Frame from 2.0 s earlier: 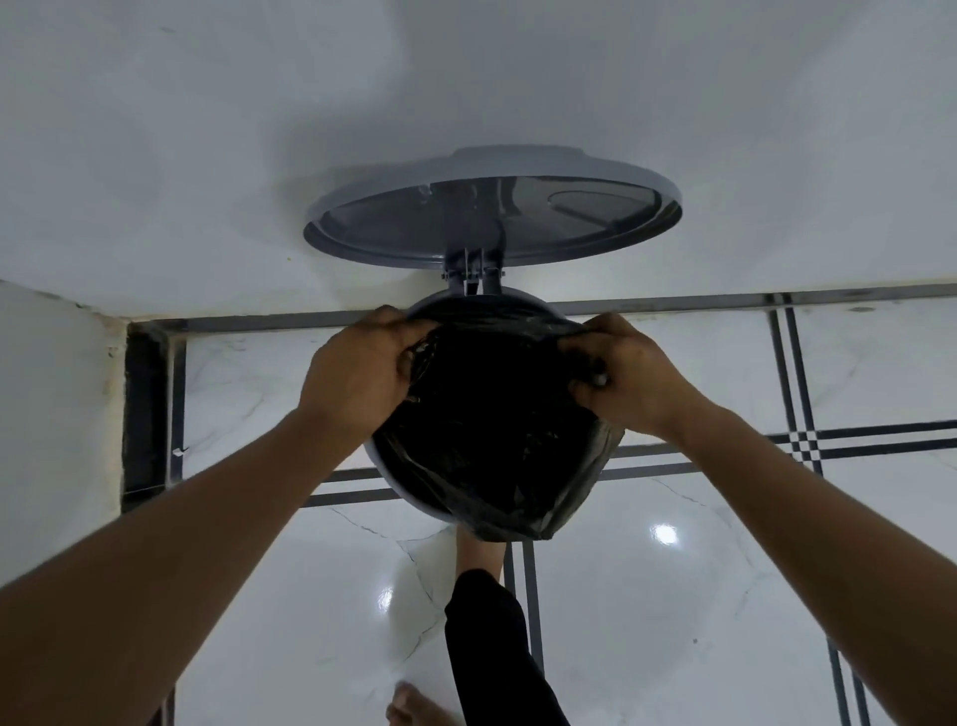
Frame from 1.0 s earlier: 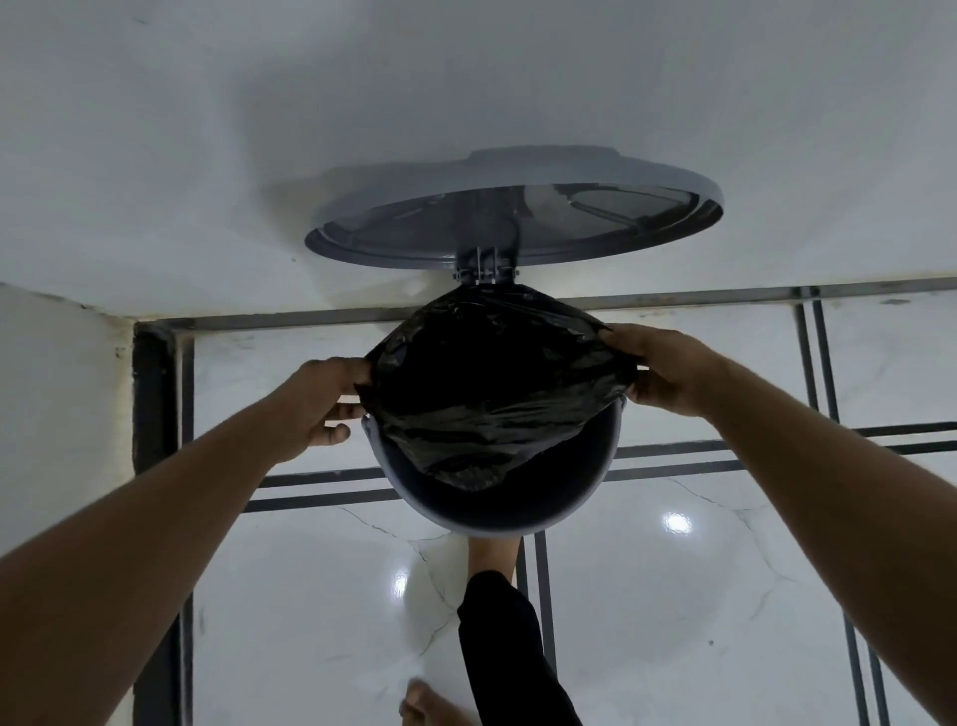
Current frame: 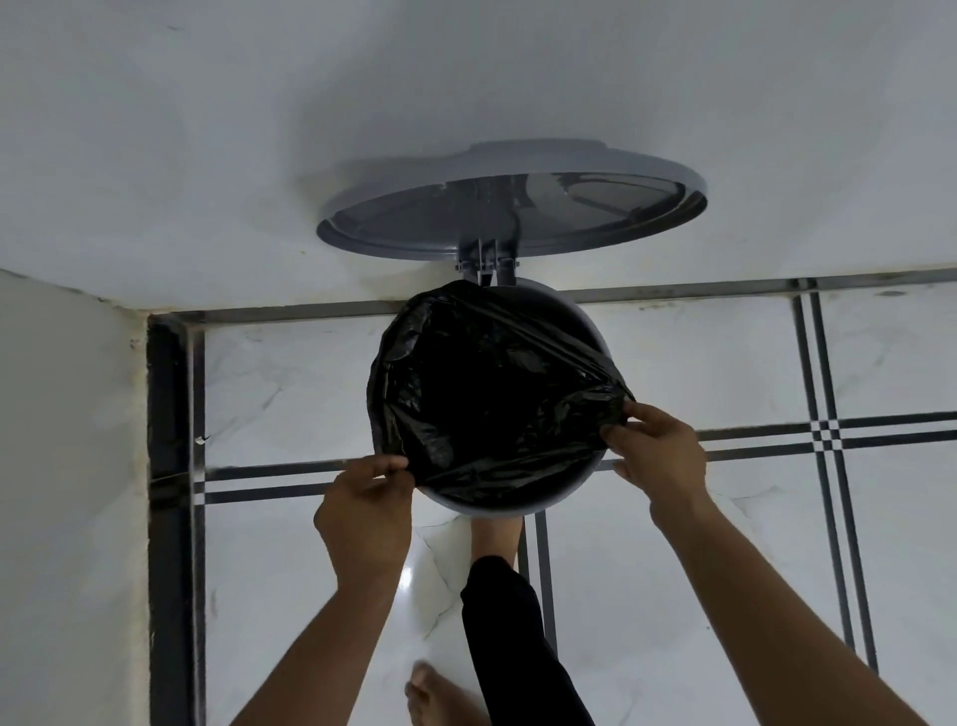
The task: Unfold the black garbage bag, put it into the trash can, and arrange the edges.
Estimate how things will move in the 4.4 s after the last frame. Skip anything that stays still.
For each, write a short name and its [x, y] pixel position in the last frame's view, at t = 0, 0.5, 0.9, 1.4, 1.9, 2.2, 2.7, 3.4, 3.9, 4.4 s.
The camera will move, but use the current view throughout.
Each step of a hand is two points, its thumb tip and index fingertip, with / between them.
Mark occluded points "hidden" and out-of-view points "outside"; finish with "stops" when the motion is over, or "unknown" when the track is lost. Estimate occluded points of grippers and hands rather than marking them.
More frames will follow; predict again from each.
black garbage bag: [490, 389] [482, 415] [478, 413] [489, 404] [488, 402] [492, 404] stops
left hand: [403, 474]/[410, 462] [426, 513]/[426, 502] [394, 484]/[397, 465] [375, 413]/[367, 405] [365, 389]/[372, 377] [397, 359]/[389, 361] [386, 327]/[396, 321] [443, 288]/[449, 281] [448, 275]/[451, 276] [444, 279]/[446, 280]
right hand: [608, 428]/[611, 404] [601, 486]/[602, 469] [598, 455]/[614, 436] [601, 426]/[619, 384] [618, 399]/[622, 389] [607, 396]/[625, 398] [621, 380]/[617, 378] [608, 347]/[610, 361] [605, 352]/[615, 358] [610, 358]/[596, 362]

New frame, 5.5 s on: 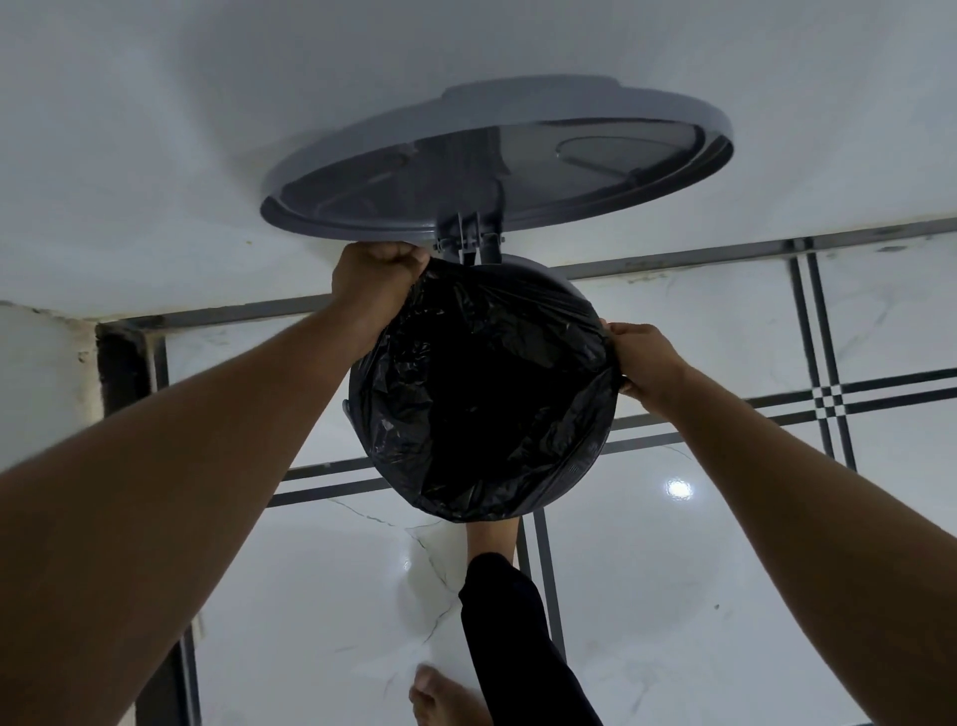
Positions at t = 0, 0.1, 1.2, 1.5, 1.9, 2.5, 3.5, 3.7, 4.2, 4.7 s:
left hand: [428, 254]/[431, 260] [425, 251]/[425, 262] [513, 271]/[541, 263] [513, 241]/[530, 242] [503, 263]/[522, 253] [401, 326]/[396, 324] [338, 332]/[365, 321] [342, 334]/[358, 319] [362, 423]/[356, 435] [322, 436]/[340, 436]
right hand: [594, 326]/[585, 355] [604, 320]/[597, 342] [593, 301]/[578, 294] [587, 302]/[580, 288] [577, 310]/[567, 299] [543, 281]/[561, 312] [555, 301]/[553, 313] stops

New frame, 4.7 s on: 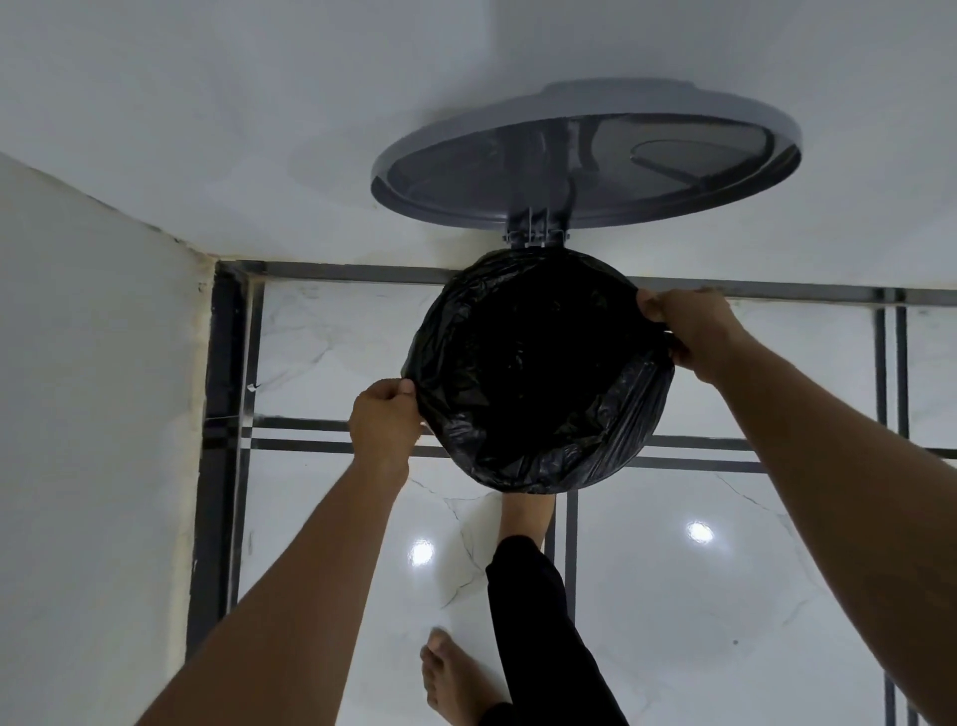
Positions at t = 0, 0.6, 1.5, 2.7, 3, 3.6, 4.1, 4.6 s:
left hand: [405, 391]/[421, 394] [421, 388]/[434, 393] [459, 448]/[473, 450] [420, 382]/[433, 381] [421, 380]/[440, 383] [424, 379]/[440, 378] [421, 370]/[443, 377] [410, 363]/[421, 384]
right hand: [634, 302]/[634, 314] [675, 313]/[648, 326] [649, 422]/[632, 429] [505, 395]/[520, 382] [509, 378]/[520, 373] [519, 418]/[526, 408] [500, 387]/[513, 371] [516, 380]/[517, 376]

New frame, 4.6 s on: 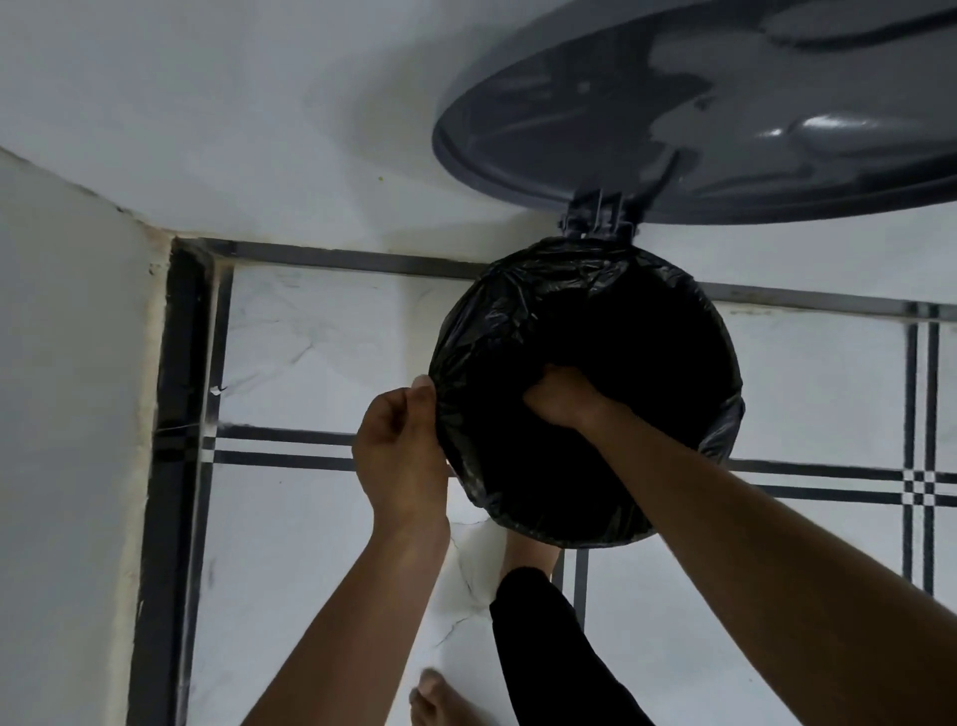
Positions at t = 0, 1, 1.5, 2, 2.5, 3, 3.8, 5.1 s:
black garbage bag: [586, 382] [570, 399] [581, 394] [591, 396] [586, 392] [593, 393] [578, 386] [607, 401]
left hand: [421, 379]/[435, 407] [452, 299]/[469, 299] [476, 292]/[473, 282] [479, 254]/[484, 252] [513, 245]/[521, 263] [466, 240]/[497, 277] [433, 459]/[464, 444] [454, 330]/[435, 327]
right hand: [535, 394]/[534, 387] [555, 263]/[534, 252] [667, 332]/[678, 280] [695, 252]/[680, 254] [655, 233]/[647, 272] [723, 260]/[700, 297] [754, 431]/[705, 420] [791, 390]/[766, 381]

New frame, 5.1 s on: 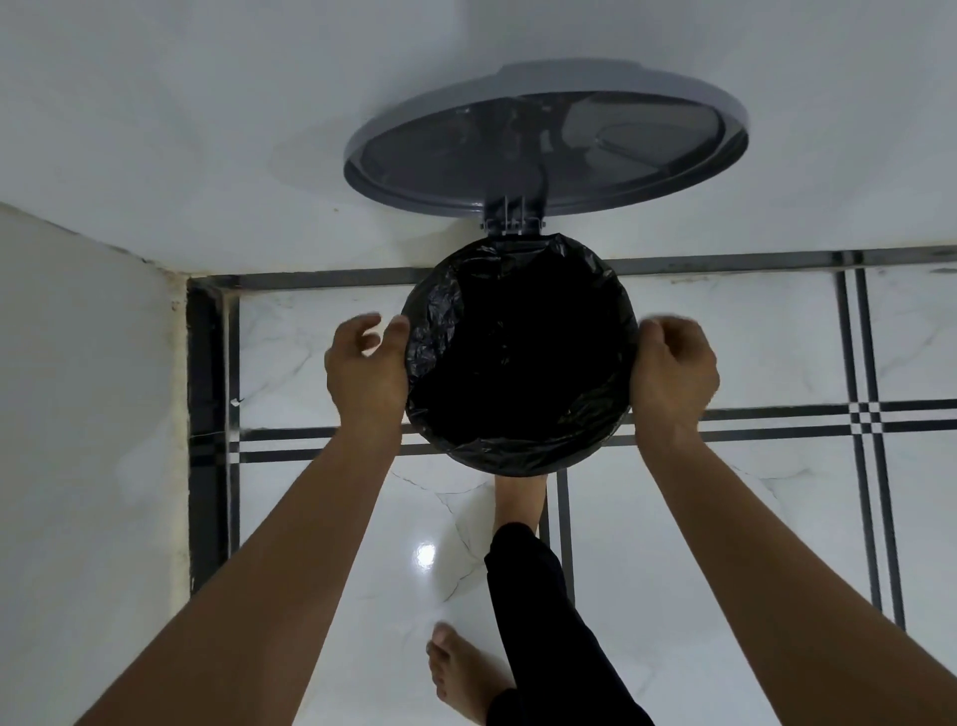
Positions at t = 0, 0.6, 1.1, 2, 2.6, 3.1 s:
black garbage bag: [519, 355] [516, 352] [516, 351] [533, 349] [520, 352] [509, 391]
left hand: [396, 315]/[384, 315] [419, 287]/[419, 299] [400, 271]/[420, 301] [393, 314]/[406, 324] [412, 304]/[404, 293] [535, 155]/[539, 98]
right hand: [655, 328]/[640, 325] [589, 243]/[590, 270] [599, 242]/[598, 267] [478, 369]/[488, 359] [501, 340]/[508, 345] [611, 141]/[598, 96]

